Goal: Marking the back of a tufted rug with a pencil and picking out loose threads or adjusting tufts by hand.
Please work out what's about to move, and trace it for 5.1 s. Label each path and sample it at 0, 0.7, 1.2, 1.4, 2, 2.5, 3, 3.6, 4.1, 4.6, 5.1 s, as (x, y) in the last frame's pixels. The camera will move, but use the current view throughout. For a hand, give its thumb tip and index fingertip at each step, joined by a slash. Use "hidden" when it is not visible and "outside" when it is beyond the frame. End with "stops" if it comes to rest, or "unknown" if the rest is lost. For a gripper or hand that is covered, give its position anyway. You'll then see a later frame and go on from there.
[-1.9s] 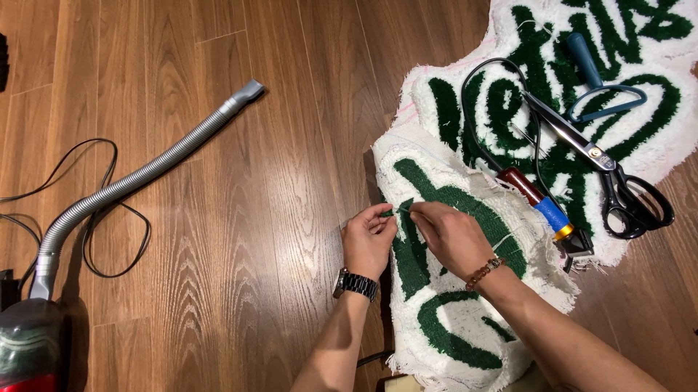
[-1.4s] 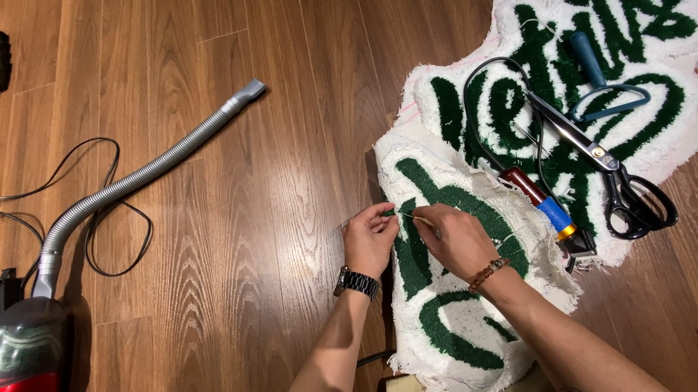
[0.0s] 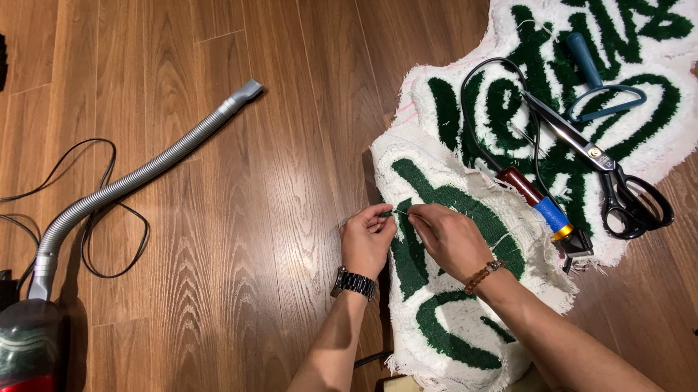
left hand: (391, 222)/(390, 209) (395, 219)/(394, 209) (386, 212)/(387, 220) (394, 215)/(392, 221) (383, 213)/(384, 215) (383, 215)/(386, 212) (380, 213)/(382, 212) (383, 217)/(385, 211) stops
right hand: (415, 222)/(408, 213) (421, 213)/(416, 208) (425, 212)/(416, 207) (424, 213)/(416, 208) (422, 213)/(417, 210) (414, 223)/(407, 217) (411, 224)/(407, 218) (405, 222)/(403, 216) (409, 222)/(406, 216) (409, 222)/(405, 218) (413, 215)/(411, 212)

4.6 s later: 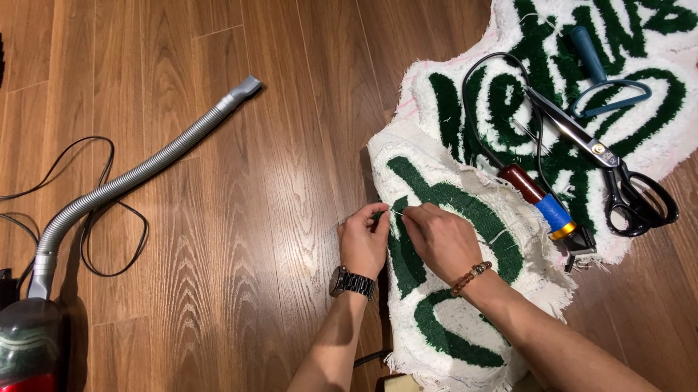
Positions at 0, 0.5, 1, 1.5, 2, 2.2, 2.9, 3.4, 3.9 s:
left hand: (385, 217)/(387, 210) (387, 218)/(388, 210) (386, 217)/(388, 210) (389, 216)/(391, 208) (382, 210)/(381, 208) (376, 207)/(381, 207) (448, 130)/(451, 122) (472, 110)/(479, 84) (384, 178)/(385, 166)
right hand: (409, 221)/(405, 217) (414, 214)/(411, 210) (406, 220)/(406, 217) (412, 213)/(410, 209) (415, 210)/(413, 208) (417, 208)/(413, 208) (429, 215)/(428, 217) (429, 217)/(428, 217) (419, 220)/(418, 220)

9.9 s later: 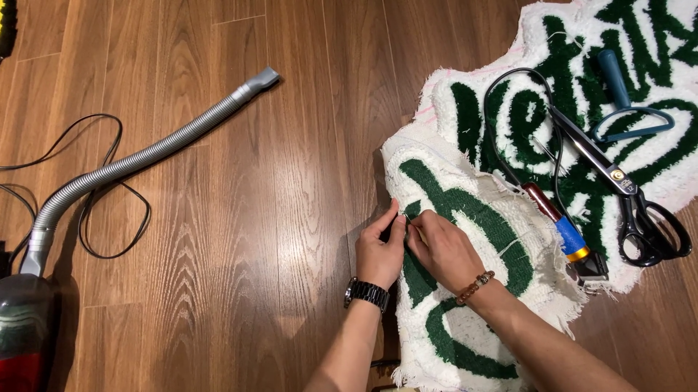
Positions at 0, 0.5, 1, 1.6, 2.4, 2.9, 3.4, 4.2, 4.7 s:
thin wooden-handled needle tool: hidden hidden hidden hidden hidden hidden hidden (405, 216) (421, 219)

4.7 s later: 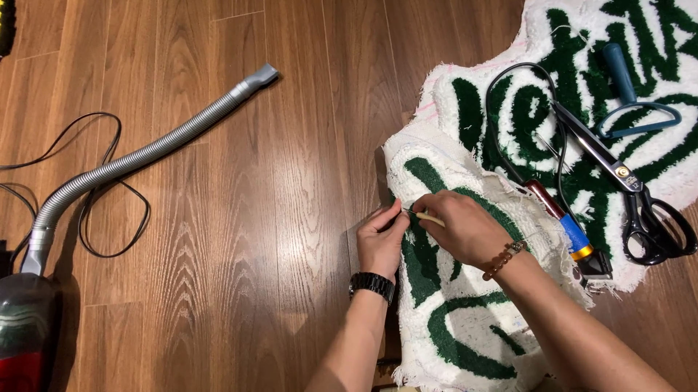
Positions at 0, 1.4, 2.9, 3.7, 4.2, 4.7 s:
right hand: (423, 219)/(419, 215) (419, 220)/(419, 214) (421, 205)/(424, 206) (438, 222)/(434, 218) (434, 226)/(428, 220) (435, 224)/(425, 217)

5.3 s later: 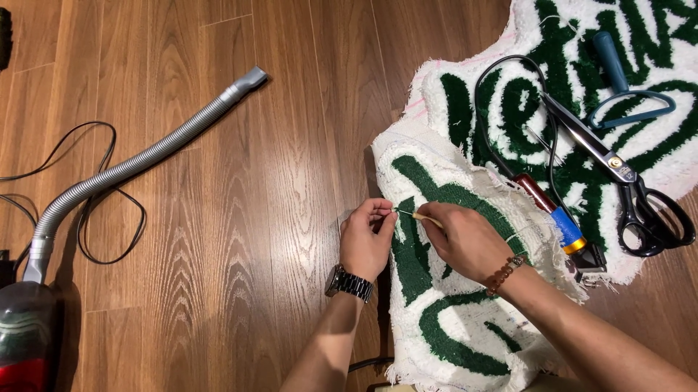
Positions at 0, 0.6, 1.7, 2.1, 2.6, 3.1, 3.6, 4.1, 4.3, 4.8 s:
left hand: (393, 217)/(390, 210) (393, 208)/(393, 212) (386, 206)/(392, 208) (384, 204)/(390, 205) (385, 206)/(391, 207) (389, 212)/(392, 208) (392, 213)/(392, 207) (393, 212)/(390, 207) (394, 213)/(389, 206) (396, 220)/(391, 211)

